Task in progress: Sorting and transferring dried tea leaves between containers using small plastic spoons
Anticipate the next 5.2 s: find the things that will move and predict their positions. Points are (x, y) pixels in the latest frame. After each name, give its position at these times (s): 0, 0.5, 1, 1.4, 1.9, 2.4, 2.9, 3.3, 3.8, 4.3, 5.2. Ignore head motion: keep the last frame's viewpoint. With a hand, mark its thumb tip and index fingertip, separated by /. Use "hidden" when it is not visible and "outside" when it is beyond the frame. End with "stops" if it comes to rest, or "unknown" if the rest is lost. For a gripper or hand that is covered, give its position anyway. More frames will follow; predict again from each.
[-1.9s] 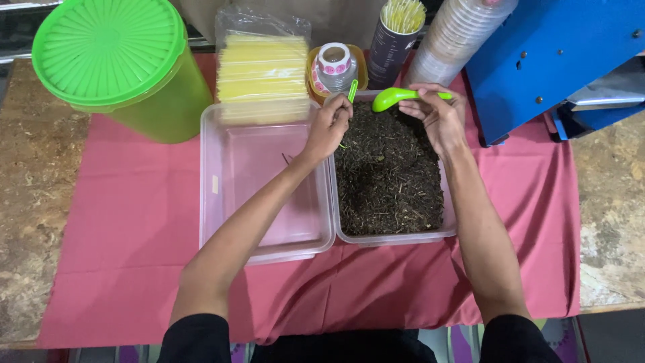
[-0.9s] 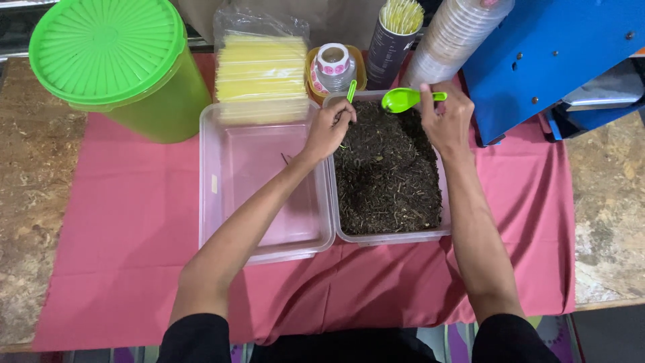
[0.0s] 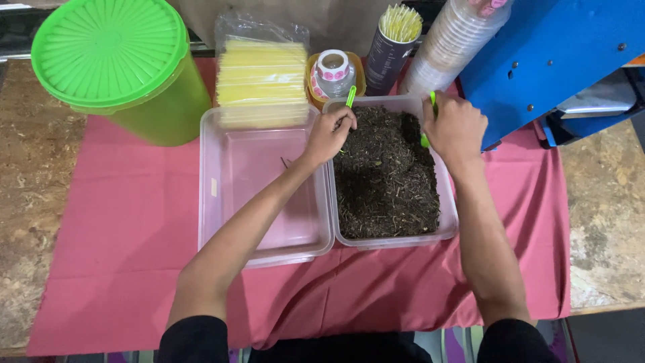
green plastic spoon: (428, 121) (426, 152) (411, 133) (403, 114) (399, 101) (384, 99) (381, 108) (421, 108) (402, 144) (394, 139) (396, 104)
left hand: (350, 121)/(358, 128) (351, 120)/(359, 128) (352, 119)/(358, 126) (346, 119)/(357, 118) (347, 116)/(356, 116) (337, 114)/(346, 113) (335, 113)/(342, 119) (348, 118)/(356, 120) (348, 117)/(357, 123) (349, 118)/(357, 124) (353, 117)/(360, 116)
right hand: (427, 101)/(437, 110) (420, 128)/(431, 136) (404, 122)/(402, 136) (397, 98)/(395, 114) (393, 76)/(408, 98) (386, 96)/(386, 94) (388, 105)/(378, 102) (433, 81)/(435, 104) (393, 123)/(407, 136) (387, 124)/(390, 140) (398, 75)/(395, 93)

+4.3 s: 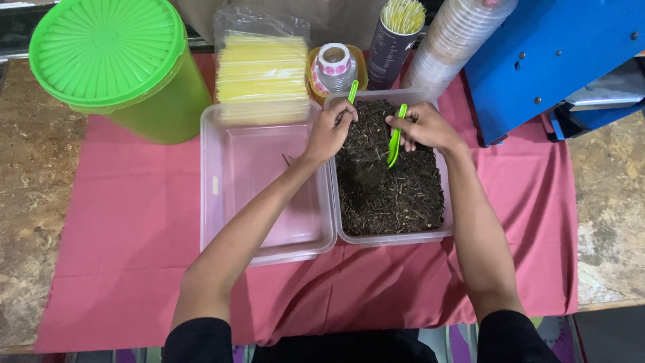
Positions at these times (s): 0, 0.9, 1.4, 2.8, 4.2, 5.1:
green plastic spoon: (397, 135) (398, 98) (391, 103) (404, 100) (384, 110) (374, 115)
left hand: (351, 114)/(359, 120) (354, 113)/(362, 112) (360, 125)/(366, 115) (359, 121)/(361, 116) (362, 122)/(363, 118) (351, 124)/(355, 121)
right hand: (389, 120)/(393, 136) (401, 69)/(397, 88) (400, 78)/(392, 96) (411, 82)/(414, 98) (382, 104)/(390, 112) (382, 93)/(379, 108)

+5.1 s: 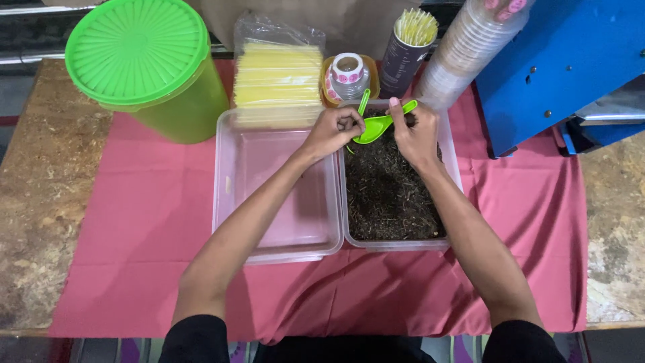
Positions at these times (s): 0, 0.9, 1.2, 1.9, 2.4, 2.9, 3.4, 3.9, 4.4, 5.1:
green plastic spoon: (384, 121) (375, 127) (385, 123) (435, 112) (425, 128) (417, 115) (413, 115) stops
left hand: (361, 130)/(366, 127) (317, 157)/(315, 154) (328, 137)/(326, 136) (379, 127)/(382, 126) (372, 126)/(377, 123) (379, 136)/(382, 131) (382, 141)/(389, 134) stops
right hand: (392, 100)/(389, 115) (381, 106)/(378, 119) (392, 103)/(393, 120) (444, 85)/(450, 107) (421, 105)/(427, 118) (428, 90)/(420, 109) (428, 91)/(419, 109) (424, 90)/(415, 108) (422, 90)/(414, 109) (418, 93)/(412, 110)

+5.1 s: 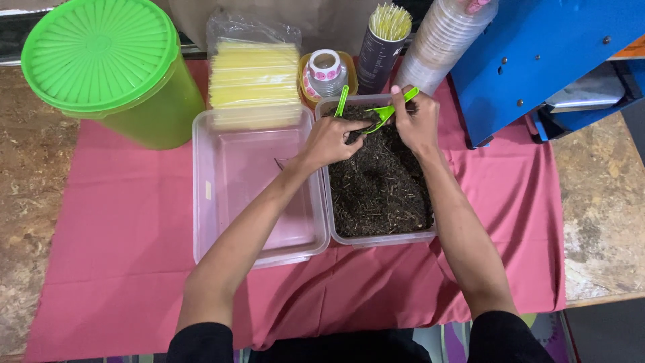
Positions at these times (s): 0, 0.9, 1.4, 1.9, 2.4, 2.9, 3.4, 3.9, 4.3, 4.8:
green plastic spoon: (389, 110) (389, 109) (390, 108) (393, 108) (393, 104) (396, 102) (388, 109) (387, 111) (383, 113) (375, 117)
left hand: (363, 139)/(371, 128) (362, 138)/(366, 129) (363, 138)/(366, 130) (362, 136)/(366, 131) (362, 131)/(368, 126) (359, 123)/(358, 123) (360, 126)/(362, 122) (359, 125)/(360, 122) (355, 123)/(355, 119) (341, 121)/(345, 115)
right hand: (396, 88)/(390, 105) (397, 87)/(392, 103) (398, 85)/(394, 102) (401, 86)/(396, 102) (395, 87)/(399, 100) (406, 84)/(406, 98) (394, 88)/(398, 104) (393, 88)/(398, 106) (388, 90)/(395, 109) (378, 96)/(382, 111)

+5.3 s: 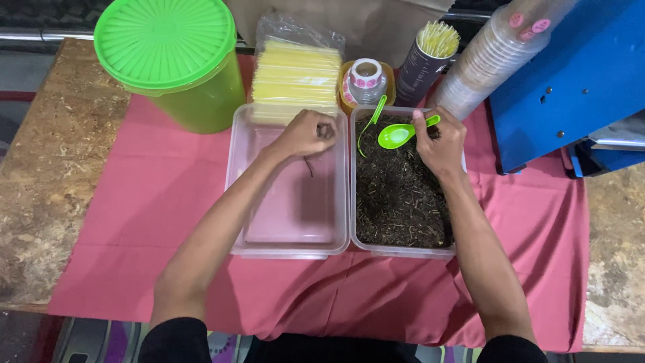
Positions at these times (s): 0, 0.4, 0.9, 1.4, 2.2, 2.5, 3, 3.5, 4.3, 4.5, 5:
green plastic spoon: (409, 130) (416, 127) (439, 121) (446, 110) (394, 130) (426, 123) (386, 163) (433, 135) (440, 108) (438, 105) (430, 121)
left hand: (335, 142)/(336, 140) (327, 152)/(325, 150) (361, 145)/(362, 146) (373, 108)/(381, 121) (350, 99)/(368, 123) (356, 103)/(368, 125) (359, 106)/(370, 126) (361, 105)/(372, 127) (361, 105)/(372, 128) (363, 106)/(374, 129) (366, 109)/(374, 129)
right hand: (417, 110)/(418, 126) (427, 106)/(426, 124) (450, 101)/(454, 114) (453, 98)/(449, 107) (404, 129)/(390, 124) (438, 117)/(426, 115) (397, 154)/(380, 160) (443, 122)/(431, 126) (456, 104)/(442, 102) (453, 101)/(438, 99) (448, 100)/(441, 123)

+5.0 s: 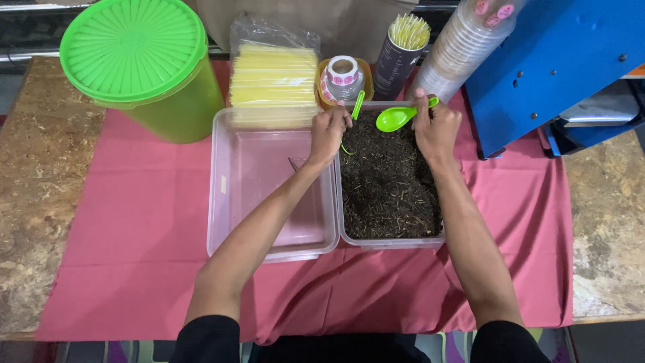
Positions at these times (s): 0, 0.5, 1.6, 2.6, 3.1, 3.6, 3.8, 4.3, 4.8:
green plastic spoon: (407, 113) (395, 113) (398, 120) (400, 114) (401, 115) (405, 108) (412, 105) (423, 115) (415, 112)
left hand: (343, 105)/(353, 125) (345, 108)/(354, 125) (351, 117)/(357, 112) (367, 136)/(376, 127) (368, 134)/(375, 127) (365, 129)/(369, 124) (367, 132)/(369, 127) (371, 142)/(369, 141) (369, 144)/(364, 140)
right hand: (422, 91)/(418, 114) (398, 99)/(409, 120) (407, 104)/(397, 116) (411, 98)/(402, 109) (413, 96)/(404, 108) (412, 97)/(410, 107) (413, 94)/(414, 99) (424, 98)/(432, 110) (424, 94)/(427, 108)

